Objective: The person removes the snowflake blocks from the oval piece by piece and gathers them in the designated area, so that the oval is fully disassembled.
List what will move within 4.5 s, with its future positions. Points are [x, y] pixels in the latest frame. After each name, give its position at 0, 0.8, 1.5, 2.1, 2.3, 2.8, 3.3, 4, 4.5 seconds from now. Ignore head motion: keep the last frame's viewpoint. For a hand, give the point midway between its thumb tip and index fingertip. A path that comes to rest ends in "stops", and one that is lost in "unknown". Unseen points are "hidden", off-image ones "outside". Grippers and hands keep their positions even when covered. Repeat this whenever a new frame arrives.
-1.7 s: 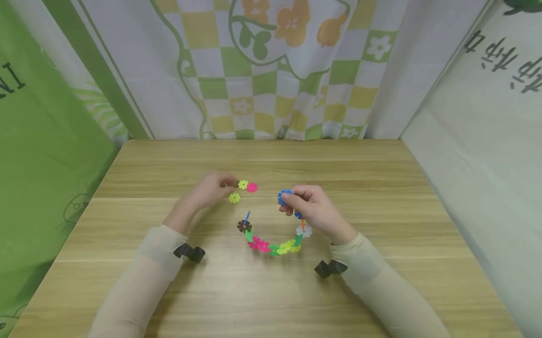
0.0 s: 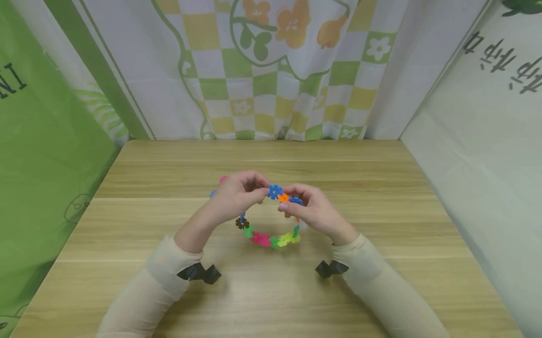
multicolored snowflake block chain: [274, 240] [283, 252] [282, 252] [283, 252] [284, 252] [284, 253] [283, 253] [282, 258] [283, 260]
blue snowflake block: [275, 192] [269, 197] [265, 194] [254, 190] [252, 192] [250, 196] [251, 202] stops
left hand: [274, 191] [279, 200] [273, 197] [262, 187] [260, 188] [256, 194] [257, 191] [281, 205] [279, 205]

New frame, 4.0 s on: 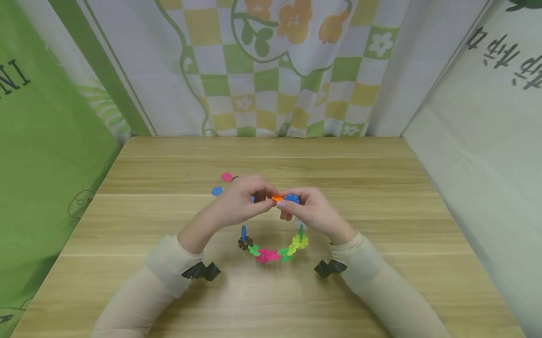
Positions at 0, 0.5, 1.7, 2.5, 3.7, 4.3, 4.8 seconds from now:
multicolored snowflake block chain: [283, 253] [284, 255] [291, 256] [291, 255] [296, 254] stops
orange snowflake block: [277, 199] [276, 200] [269, 200] [271, 198] [265, 188] [266, 190] [269, 192]
blue snowflake block: [291, 199] [290, 199] [280, 199] [281, 198] [287, 198] stops
left hand: [282, 201] [280, 202] [275, 204] [275, 202] [274, 188] stops
right hand: [279, 202] [279, 202] [285, 203] [284, 202] [291, 202] stops

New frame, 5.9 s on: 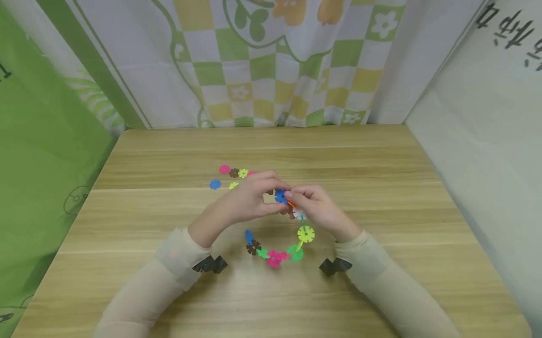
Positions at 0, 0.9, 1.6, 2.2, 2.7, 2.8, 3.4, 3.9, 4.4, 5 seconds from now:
multicolored snowflake block chain: [295, 253] [309, 243] stops
blue snowflake block: [280, 196] [273, 196] [271, 199] [269, 201] [267, 200] [265, 200] [249, 198] [222, 192] [214, 197] [213, 198]
orange snowflake block: [291, 205] [283, 199] [280, 202] stops
white snowflake block: [299, 214] [296, 195] [294, 197] stops
left hand: [292, 199] [282, 195] [282, 201] [280, 201] [277, 200] [276, 201] [263, 192] [230, 188] [221, 187] [239, 185]

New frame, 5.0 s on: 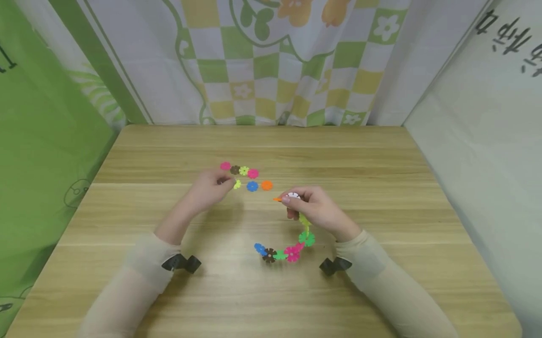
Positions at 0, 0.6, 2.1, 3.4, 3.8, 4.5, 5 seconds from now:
orange snowflake block: [279, 199] [274, 203] [267, 198] [244, 181] [234, 194] stops
white snowflake block: [293, 195] [288, 198] [277, 197] [282, 194] [280, 196] stops
left hand: [240, 182] [281, 206] [275, 201] [251, 182] [240, 189] [236, 183] [259, 189]

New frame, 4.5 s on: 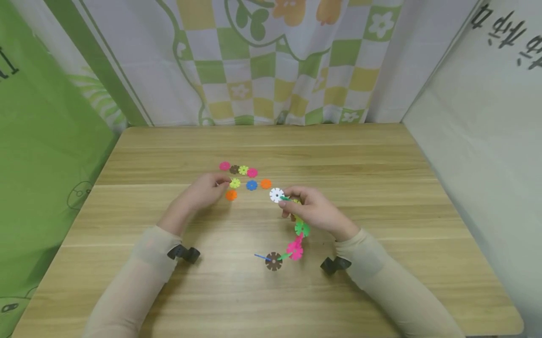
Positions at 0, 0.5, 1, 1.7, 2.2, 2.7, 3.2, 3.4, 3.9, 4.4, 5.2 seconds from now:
white snowflake block: [277, 194] [276, 195] [271, 202] [271, 198] [266, 195] [256, 191] [247, 192] [248, 196] [251, 199] hidden hidden
dark green snowflake block: [285, 198] [284, 199] [279, 202] [275, 201] [275, 202] [276, 203] [277, 204] [275, 206] [274, 206] [272, 207] [268, 203]
left hand: [235, 183] [257, 188] [282, 207] [275, 207] [276, 207] [267, 194] [257, 194] [258, 197] [256, 196] [272, 206] [273, 209]

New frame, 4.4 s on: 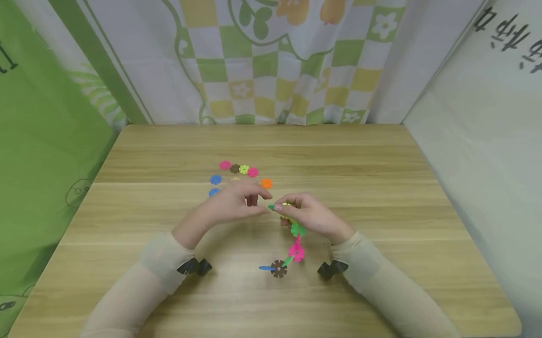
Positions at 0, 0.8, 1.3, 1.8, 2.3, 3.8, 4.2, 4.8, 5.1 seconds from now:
multicolored snowflake block chain: [298, 243] [296, 239] [298, 237] [301, 239] [302, 239] [305, 239] [304, 239] [299, 231] [296, 233]
left hand: [273, 206] [274, 209] [275, 204] [276, 208] [275, 207] [273, 189] [287, 208] [281, 207] [281, 208]

